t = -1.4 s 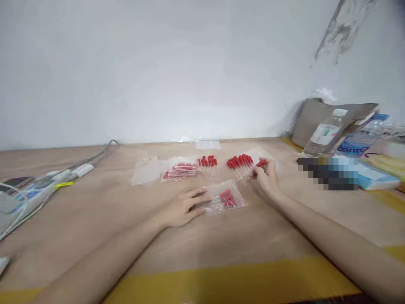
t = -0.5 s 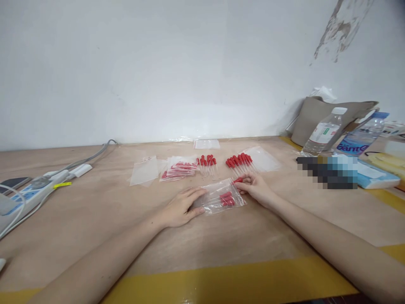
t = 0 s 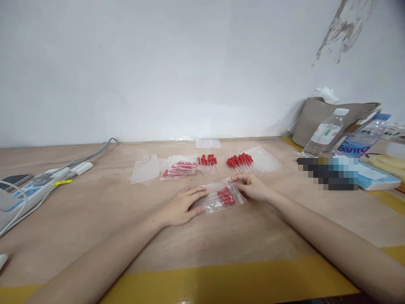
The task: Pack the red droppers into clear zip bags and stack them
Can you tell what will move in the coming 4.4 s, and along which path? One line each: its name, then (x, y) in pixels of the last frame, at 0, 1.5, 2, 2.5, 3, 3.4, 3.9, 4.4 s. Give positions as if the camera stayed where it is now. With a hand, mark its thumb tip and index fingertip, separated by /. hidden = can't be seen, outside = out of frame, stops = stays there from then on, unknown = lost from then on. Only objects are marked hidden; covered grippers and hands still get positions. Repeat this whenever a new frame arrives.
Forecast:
clear zip bag: (220, 196) (221, 196) (219, 196) (220, 195) (219, 195) (218, 193) (212, 190) (159, 170)
red-bulb dropper: hidden (244, 172) (227, 185) (219, 189) hidden hidden hidden hidden
left hand: (205, 209)/(210, 192) (204, 208)/(210, 194) (205, 208)/(211, 189) (205, 207)/(210, 188) (204, 207)/(209, 189) (203, 206)/(208, 186) (203, 188)/(209, 180) (164, 164)/(160, 155)
right hand: (231, 184)/(229, 185) (251, 160)/(256, 163) (232, 184)/(232, 181) (225, 184)/(227, 182) (231, 177)/(231, 183) (228, 183)/(228, 185) (223, 187)/(216, 183) (228, 191)/(228, 190)

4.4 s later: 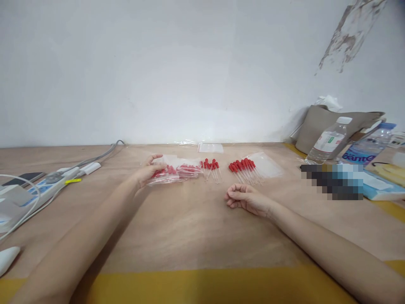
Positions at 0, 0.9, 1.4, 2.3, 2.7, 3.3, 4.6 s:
clear zip bag: (148, 171) (145, 170) (139, 159) (215, 205) (215, 202) (217, 197) (220, 198)
red-bulb dropper: hidden (218, 169) (218, 166) (237, 184) (230, 190) (227, 197) (221, 205)
left hand: (169, 166)/(165, 157) (151, 162)/(146, 164) (139, 151)/(137, 153) (204, 220)/(213, 202) (207, 218)/(211, 189) (204, 214)/(212, 200) (204, 214)/(213, 205)
right hand: (230, 195)/(230, 194) (222, 174)/(220, 171) (213, 173)/(212, 167) (234, 182)/(243, 174) (234, 189)/(237, 187) (230, 198)/(230, 197) (222, 155)/(223, 157)

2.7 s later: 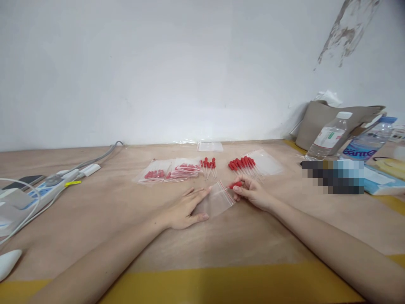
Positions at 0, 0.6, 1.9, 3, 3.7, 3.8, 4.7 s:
red-bulb dropper: (229, 188) (227, 196) (220, 203) stops
red-bulb dropper: hidden hidden (219, 164) (244, 178) (231, 193) (227, 196) (218, 202)
left hand: (208, 217)/(211, 188) (205, 213)/(212, 199) (204, 214)/(213, 204) (203, 213)/(212, 204) (203, 212)/(211, 196) (203, 212)/(211, 196) (202, 212)/(211, 203)
right hand: (234, 188)/(236, 185) (230, 196)/(230, 196) (221, 154)/(222, 156) (250, 168)/(256, 171) (239, 190)/(242, 188) (236, 194)/(238, 191) unknown

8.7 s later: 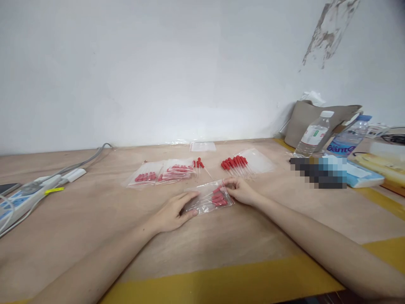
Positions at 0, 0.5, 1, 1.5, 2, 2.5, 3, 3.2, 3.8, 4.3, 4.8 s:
clear zip bag: (209, 197) (210, 197) (209, 197) (209, 197) (210, 197) (210, 196) (210, 196) (210, 196) (203, 210) (171, 182) (151, 173)
red-bulb dropper: (216, 191) (209, 195) hidden hidden hidden hidden hidden hidden hidden hidden hidden
red-bulb dropper: hidden (204, 169) (208, 164) (237, 174) (220, 186) (212, 190) hidden hidden hidden hidden hidden
left hand: (196, 211)/(202, 194) (197, 212)/(203, 198) (197, 212)/(203, 199) (196, 212)/(203, 199) (196, 211)/(203, 192) (196, 211)/(202, 192) (196, 210)/(203, 192) (197, 211)/(203, 193) (198, 204)/(200, 184) (174, 191)/(176, 183) (155, 172)/(149, 168)
right hand: (220, 189)/(220, 192) (215, 173)/(215, 167) (209, 171)/(207, 165) (237, 173)/(243, 165) (222, 186)/(226, 183) (220, 183)/(221, 185) (218, 185)/(215, 187) (220, 182)/(222, 184) (216, 195)/(213, 194) (220, 194)/(219, 190) (229, 185)/(228, 182)

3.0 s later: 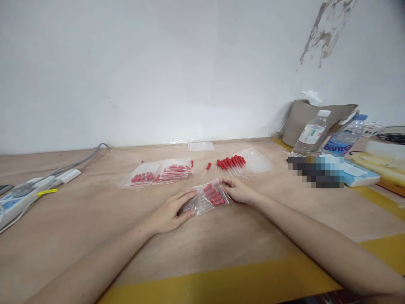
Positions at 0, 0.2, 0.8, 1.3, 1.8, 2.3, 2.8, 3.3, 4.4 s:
clear zip bag: (207, 196) (207, 196) (200, 211) (166, 183) (147, 173) (142, 175) stops
clear zip bag: hidden hidden hidden hidden hidden (126, 176) (134, 166) (177, 157) (208, 203)
left hand: (193, 211)/(200, 192) (194, 212)/(201, 194) (195, 205)/(197, 185) (171, 192)/(173, 184) (152, 173)/(146, 168) (136, 167)/(130, 173) (126, 161)/(122, 164) (165, 178)/(176, 167) (194, 213)/(203, 201)
right hand: (216, 185)/(213, 187) (218, 182)/(219, 183) (213, 195)/(211, 194) (218, 195)/(217, 190) (227, 185)/(226, 182) (226, 187)/(226, 185) (225, 186)/(225, 185) (224, 186)/(225, 186) (211, 166)/(213, 159)

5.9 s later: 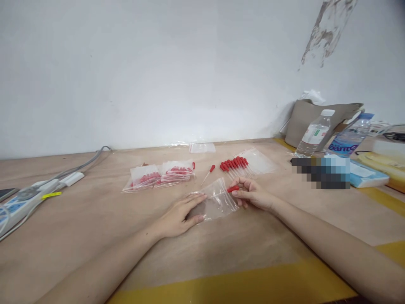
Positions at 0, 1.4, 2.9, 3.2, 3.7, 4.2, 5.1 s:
red-bulb dropper: (227, 192) (220, 204) (213, 208) stops
red-bulb dropper: (209, 173) (209, 173) (211, 174) (239, 177) (227, 188) (213, 197) (213, 204)
left hand: (203, 217)/(209, 196) (201, 226)/(207, 202) (198, 216)/(208, 209) (199, 216)/(208, 208) (200, 216)/(206, 197) (200, 216)/(207, 197) (199, 213)/(209, 203)
right hand: (233, 194)/(234, 188) (235, 198)/(228, 199) (212, 168)/(213, 163) (241, 168)/(242, 163) (234, 186)/(236, 183) (222, 199)/(218, 195) (206, 174)/(206, 167)

